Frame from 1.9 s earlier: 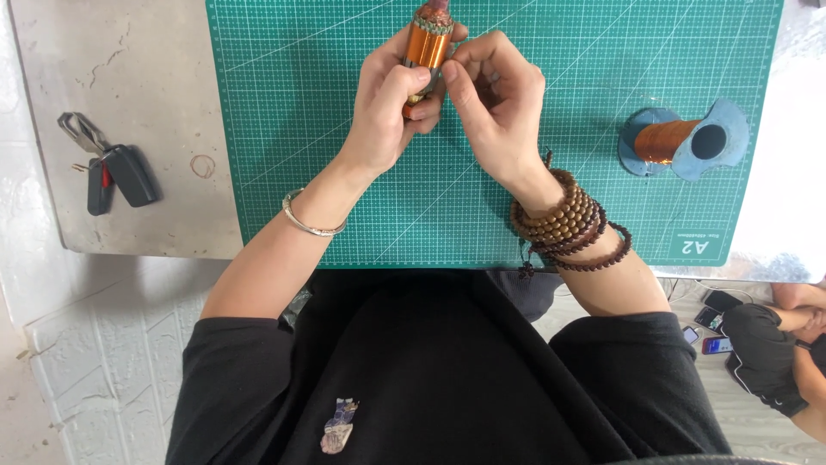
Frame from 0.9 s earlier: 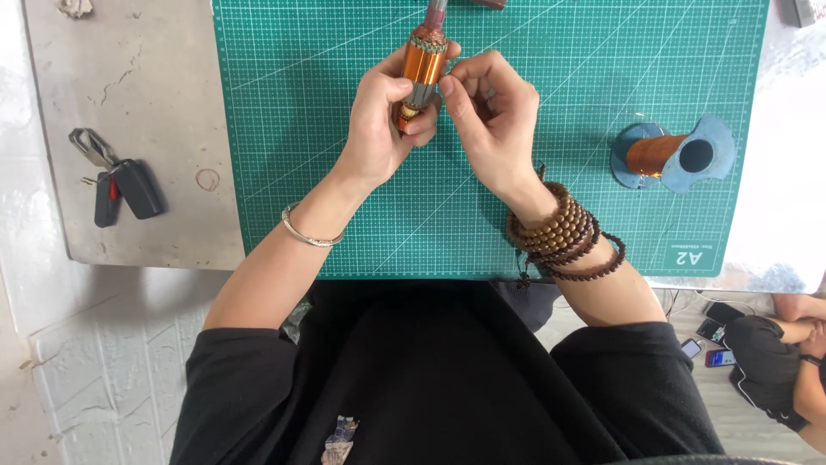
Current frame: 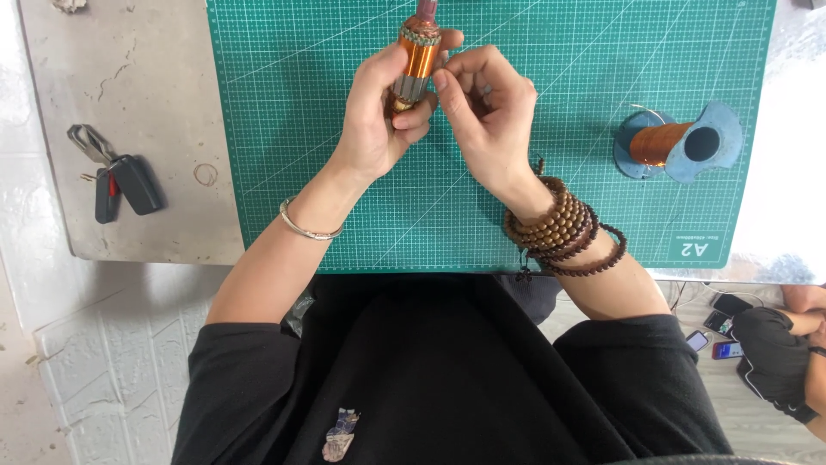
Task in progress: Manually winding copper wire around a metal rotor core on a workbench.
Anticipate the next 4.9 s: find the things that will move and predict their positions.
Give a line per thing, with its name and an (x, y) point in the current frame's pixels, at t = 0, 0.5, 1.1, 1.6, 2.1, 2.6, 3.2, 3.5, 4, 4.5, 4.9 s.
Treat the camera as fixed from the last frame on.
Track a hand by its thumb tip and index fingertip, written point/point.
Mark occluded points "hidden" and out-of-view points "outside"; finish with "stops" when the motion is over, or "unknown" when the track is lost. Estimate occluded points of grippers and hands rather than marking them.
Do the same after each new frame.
left hand: (404, 46)/(463, 40) (409, 41)/(443, 14) (419, 68)/(442, 37) (416, 72)/(446, 38) (421, 80)/(448, 37) (428, 73)/(449, 25) (413, 44)/(449, 34) (412, 69)/(445, 53) (414, 75)/(455, 35) (414, 53)/(450, 24) (421, 68)/(448, 48)

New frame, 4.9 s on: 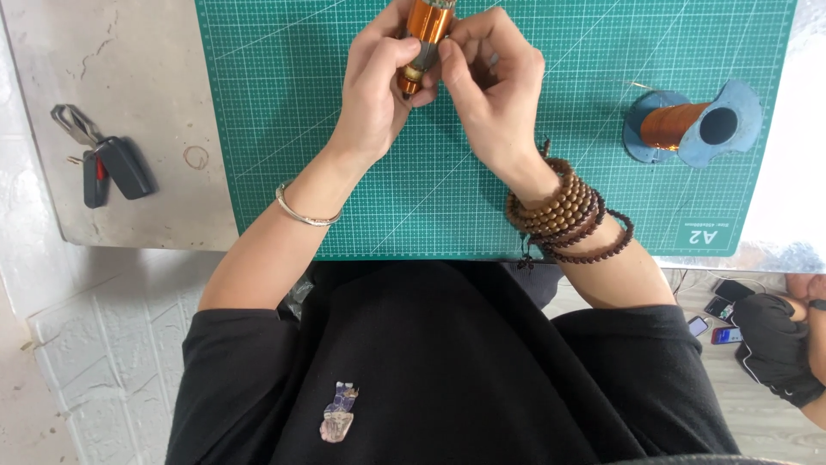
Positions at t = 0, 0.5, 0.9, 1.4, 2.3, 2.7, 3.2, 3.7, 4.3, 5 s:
left hand: (418, 44)/(448, 22) (417, 55)/(445, 9) (418, 59)/(444, 11) (401, 13)/(457, 5) (410, 14)/(446, 1) (413, 47)/(446, 14) (413, 42)/(439, 8) (410, 19)/(447, 12) (417, 46)/(449, 16) (405, 21)/(446, 13)
right hand: (444, 39)/(450, 55) (432, 52)/(441, 68) (434, 51)/(440, 66) (437, 50)/(441, 64) (439, 46)/(444, 58) stops

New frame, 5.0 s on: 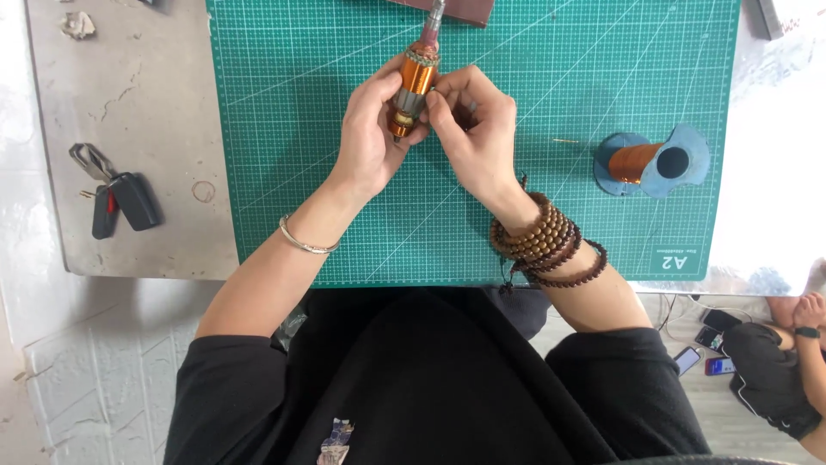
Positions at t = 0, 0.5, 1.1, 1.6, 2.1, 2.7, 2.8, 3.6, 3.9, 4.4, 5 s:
left hand: (400, 73)/(436, 67) (419, 100)/(441, 74) (410, 99)/(438, 72) (405, 71)/(443, 70) (399, 66)/(432, 62) (411, 73)/(424, 43) (405, 74)/(425, 54) (396, 69)/(430, 47) (404, 88)/(434, 52) (406, 86)/(432, 58) (418, 79)/(440, 74)

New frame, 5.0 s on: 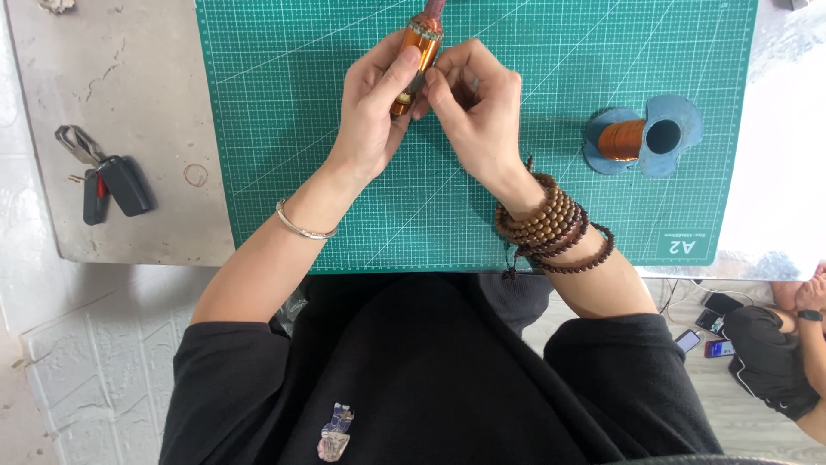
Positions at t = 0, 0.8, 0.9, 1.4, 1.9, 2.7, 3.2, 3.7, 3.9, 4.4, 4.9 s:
left hand: (416, 54)/(440, 49) (402, 44)/(438, 51) (414, 76)/(438, 39) (418, 84)/(438, 48) (402, 42)/(434, 16) (403, 43)/(435, 31) (408, 45)/(426, 25) (413, 46)/(437, 43) (402, 43)/(429, 14) (404, 61)/(433, 28) (412, 73)/(436, 50)

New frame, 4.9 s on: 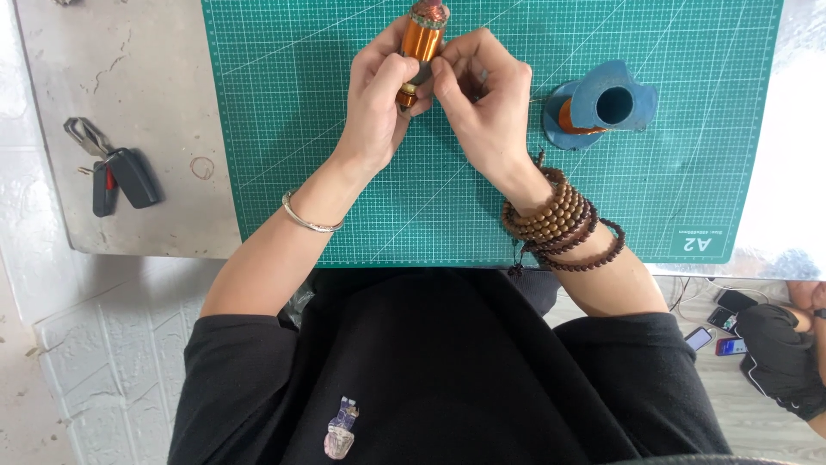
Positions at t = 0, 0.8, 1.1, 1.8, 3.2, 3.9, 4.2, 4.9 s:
left hand: (419, 62)/(444, 38) (417, 32)/(446, 10) (408, 28)/(444, 18) (417, 31)/(446, 16) (415, 35)/(451, 27) (392, 21)/(441, 31) (402, 24)/(424, 51) (418, 32)/(433, 21)
right hand: (435, 58)/(442, 75) (441, 51)/(449, 68) (441, 54)/(449, 69) (445, 47)/(452, 66) (436, 57)/(444, 74) (436, 49)/(439, 65) (438, 45)/(441, 61) (446, 43)/(450, 60)

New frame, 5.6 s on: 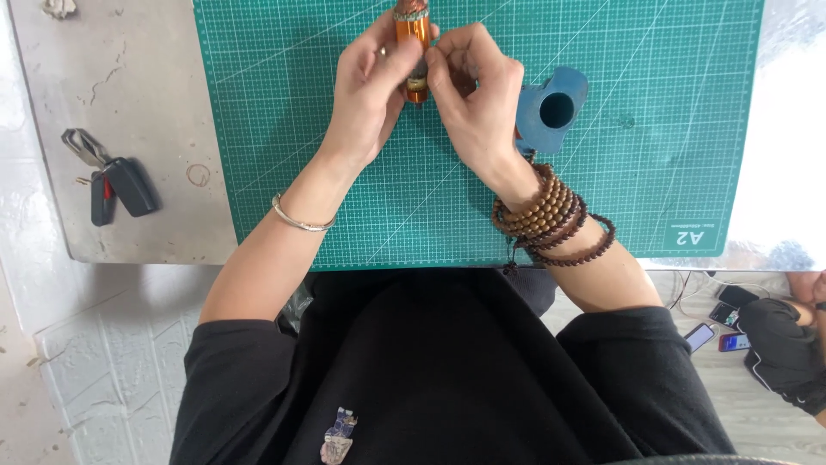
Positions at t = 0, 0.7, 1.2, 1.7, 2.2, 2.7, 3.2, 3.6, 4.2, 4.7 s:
metal rotor with copper windings: (414, 43) (393, 28) (387, 29) (366, 17) (368, 15) (395, 35) (397, 39) (402, 50) (400, 56) (410, 51)
blue spool of copper wire: (546, 115) (546, 115) (571, 139) (632, 141) (651, 106) (640, 102) stops
left hand: (416, 40)/(433, 19) (402, 25)/(414, 9) (396, 29)/(407, 7) (370, 11)/outside (372, 13)/outside (400, 39)/(416, 8) (388, 34)/outside (400, 66)/(428, 8) (413, 77)/(434, 36) (396, 29)/(441, 35)
right hand: (430, 48)/(437, 66) (403, 149)/(410, 129) (525, 129)/(582, 150) (613, 113)/(637, 135) (652, 91)/(675, 125) (423, 81)/(425, 38) (417, 63)/(429, 77) (425, 62)/(430, 72) (419, 73)/(430, 87) (423, 67)/(431, 77)

